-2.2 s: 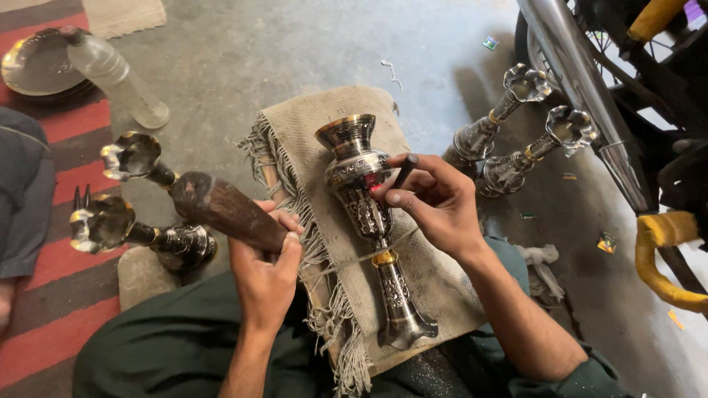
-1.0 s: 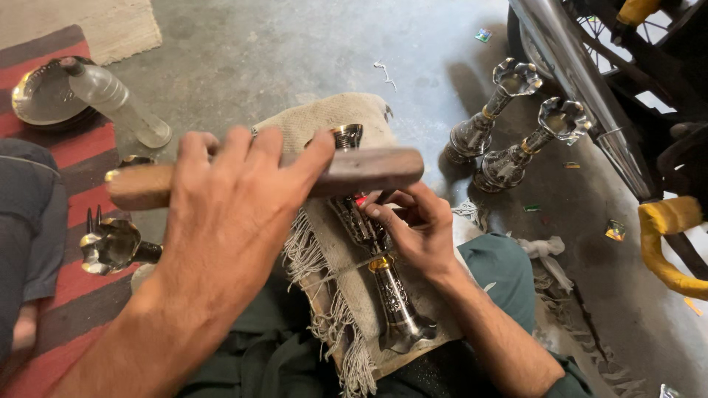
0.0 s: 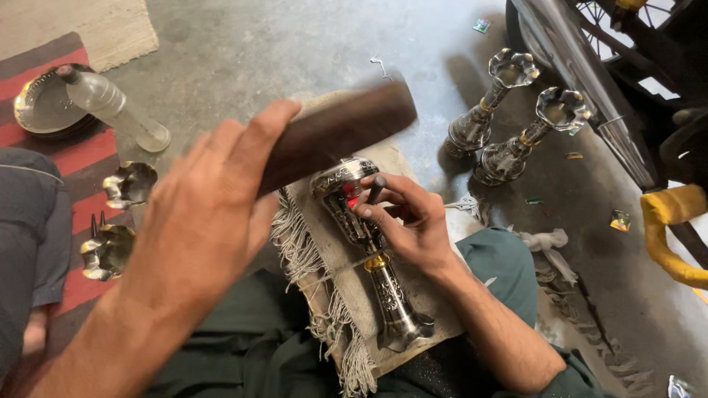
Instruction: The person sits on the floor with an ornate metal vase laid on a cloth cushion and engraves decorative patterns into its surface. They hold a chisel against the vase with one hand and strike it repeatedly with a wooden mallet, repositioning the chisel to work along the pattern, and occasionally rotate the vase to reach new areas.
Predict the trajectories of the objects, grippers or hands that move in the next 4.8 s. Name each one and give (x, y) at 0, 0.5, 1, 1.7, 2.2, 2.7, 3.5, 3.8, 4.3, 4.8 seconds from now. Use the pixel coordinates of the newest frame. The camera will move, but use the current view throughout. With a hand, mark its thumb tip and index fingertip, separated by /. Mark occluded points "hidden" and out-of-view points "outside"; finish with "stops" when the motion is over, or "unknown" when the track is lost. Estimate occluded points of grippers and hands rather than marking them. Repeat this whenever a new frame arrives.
dark wooden mallet: (285, 160) (274, 176) (272, 193) (278, 209) (275, 218) (276, 195) (252, 203) (247, 198) (275, 193) (295, 165)
small metal chisel: (372, 197) (365, 198) (370, 202) (367, 201) (360, 213) (354, 218) (343, 217) (344, 209) (344, 215) (347, 209)
left hand: (269, 194)/(285, 107) (255, 192)/(284, 129) (259, 229)/(270, 148) (255, 249)/(269, 163) (258, 262)/(257, 183) (255, 242)/(252, 146) (215, 229)/(266, 156) (217, 233)/(245, 151) (243, 238)/(281, 148) (266, 209)/(279, 120)
right hand: (367, 211)/(368, 179) (362, 214)/(363, 179) (365, 219)/(364, 188) (367, 219)/(359, 185) (358, 230)/(351, 202) (352, 233)/(347, 202) (344, 234)/(338, 200) (341, 228)/(338, 191) (344, 229)/(337, 194) (349, 225)/(347, 189)

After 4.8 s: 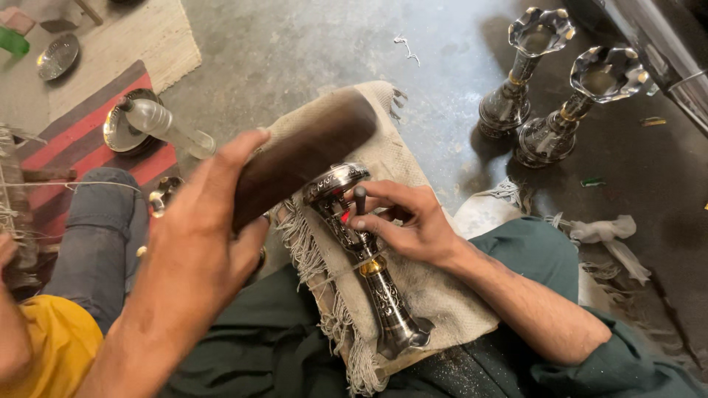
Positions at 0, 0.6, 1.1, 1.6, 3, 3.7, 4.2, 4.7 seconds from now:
dark wooden mallet: (265, 182) (242, 206) (280, 317) (281, 323) (284, 263) (256, 229) (254, 242) (267, 231)
small metal chisel: (360, 207) (364, 201) (485, 166) (479, 175) (358, 208) (352, 205) (361, 198) (357, 208)
left hand: (261, 220)/(258, 135) (223, 222)/(249, 165) (285, 341)/(278, 296) (473, 310)/(475, 286) (308, 281)/(289, 245) (280, 248)/(261, 188) (279, 264)/(252, 198) (274, 249)/(255, 183)
right hand: (363, 223)/(357, 187) (364, 221)/(358, 187) (480, 171)/(481, 152) (471, 180)/(477, 156) (368, 225)/(354, 196) (365, 222)/(348, 196) (365, 216)/(349, 185) (362, 224)/(355, 204)

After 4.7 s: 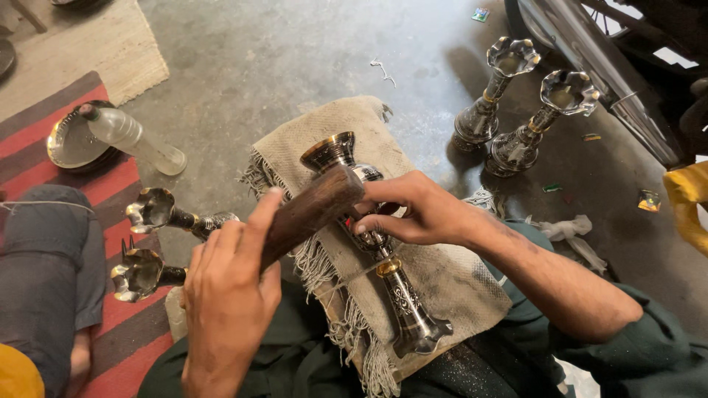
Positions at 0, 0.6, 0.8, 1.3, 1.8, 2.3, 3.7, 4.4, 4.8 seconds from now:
dark wooden mallet: (285, 232) (283, 225) (280, 223) (262, 239) (269, 251) (280, 339) (324, 327) (293, 309) (275, 275)
small metal chisel: (355, 214) (351, 216) (351, 215) (350, 206) (345, 223) (448, 132) (435, 163) (374, 209) (368, 212)
left hand: (275, 259)/(263, 187) (270, 249)/(266, 182) (265, 247)/(261, 179) (270, 266)/(249, 208) (256, 269)/(245, 216) (288, 350)/(269, 303) (332, 322)/(309, 304) (313, 328)/(281, 284) (288, 294)/(251, 233)
right hand: (361, 230)/(352, 211) (357, 233)/(344, 214) (357, 233)/(341, 215) (358, 225)/(344, 191) (356, 237)/(334, 210) (440, 144)/(443, 123) (433, 175)/(428, 154) (378, 225)/(367, 200) (374, 227)/(360, 200)

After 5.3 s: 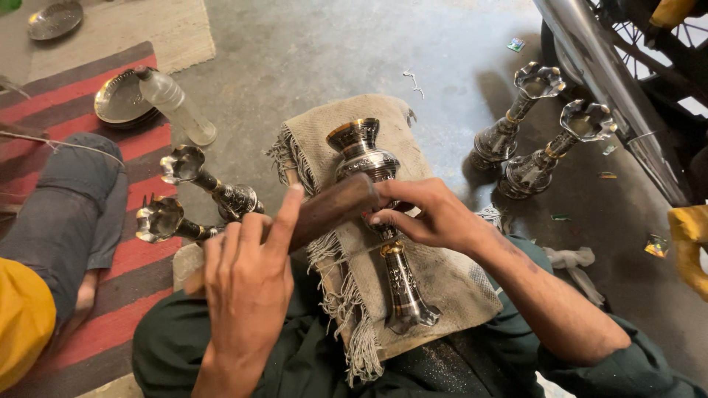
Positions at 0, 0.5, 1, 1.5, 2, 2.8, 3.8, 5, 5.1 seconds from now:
dark wooden mallet: (290, 232) (290, 226) (284, 230) (270, 238) (253, 240) (270, 231) (267, 230) (296, 200) (300, 184)
small metal chisel: (373, 211) (368, 209) (358, 213) (354, 218) (351, 219) (355, 216) (370, 202) stops
left hand: (277, 245)/(295, 189) (278, 239)/(274, 182) (271, 249)/(268, 189) (251, 251)/(260, 193) (264, 253)/(236, 192) (247, 256)/(262, 190) (286, 259)/(266, 223) (276, 213)/(304, 154) (297, 216)/(286, 137)
right hand: (376, 221)/(366, 201) (371, 221)/(359, 194) (368, 226)/(352, 200) (364, 228)/(344, 205) (362, 232)/(343, 211) (364, 230)/(345, 204) (374, 222)/(361, 193) (375, 218)/(375, 204) (378, 218)/(368, 191)

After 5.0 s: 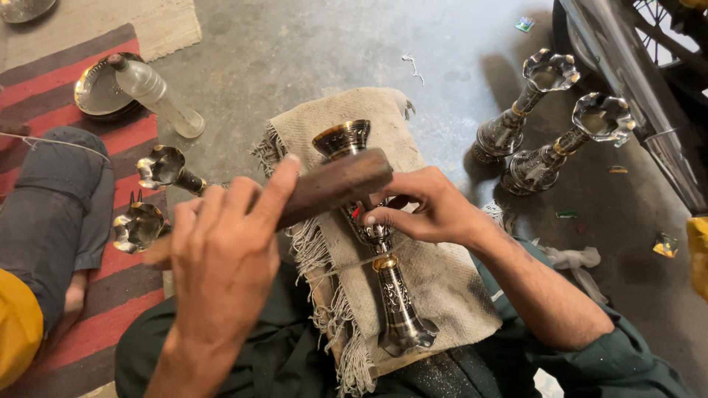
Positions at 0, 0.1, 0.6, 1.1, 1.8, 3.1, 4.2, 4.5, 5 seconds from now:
dark wooden mallet: (282, 207) (284, 193) (272, 208) (290, 231) (303, 210) (253, 220) (297, 337) (297, 337) (303, 335)
small metal chisel: (368, 206) (365, 202) (363, 208) (378, 218) (372, 220) (382, 198) (457, 193) (471, 184) (391, 204)
left hand: (262, 220)/(289, 158) (282, 226)/(265, 143) (251, 228)/(275, 161) (285, 267)/(275, 194) (279, 241)/(287, 160) (226, 262)/(236, 193) (444, 330)/(443, 322) (452, 328)/(449, 320) (318, 349)/(314, 317)
right hand: (369, 221)/(370, 206) (372, 221)/(362, 192) (366, 223)/(363, 207) (377, 233)/(370, 206) (373, 231)/(364, 207) (379, 208)/(386, 207) (448, 201)/(454, 183) (462, 185)/(465, 171) (390, 220)/(378, 196)

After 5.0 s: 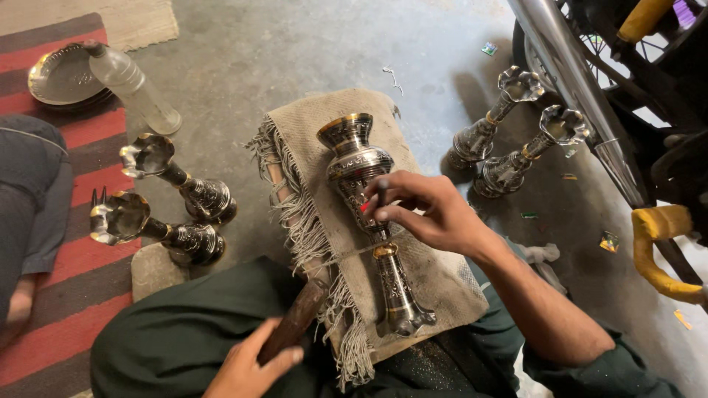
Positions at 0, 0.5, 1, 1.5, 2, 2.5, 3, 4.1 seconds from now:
dark wooden mallet: (285, 337) (269, 279) (283, 223) (269, 228) (271, 231) (287, 183) (272, 210) (282, 201)
small metal chisel: (382, 199) (370, 205) (366, 204) (365, 207) (384, 197) (373, 205) (366, 204) (363, 203)
left hand: (301, 351)/(295, 319) (284, 301)/(260, 253) (281, 254)/(267, 179) (255, 233)/(274, 179) (270, 262)/(256, 193) (283, 227)/(266, 141) (254, 215)/(292, 156) (273, 230)/(256, 142)
right hand: (381, 214)/(369, 192) (372, 221)/(364, 195) (372, 220)/(359, 192) (368, 221)/(352, 191) (381, 213)/(374, 191) (370, 217)/(364, 189) (367, 216)/(358, 195) (364, 217)/(355, 187)

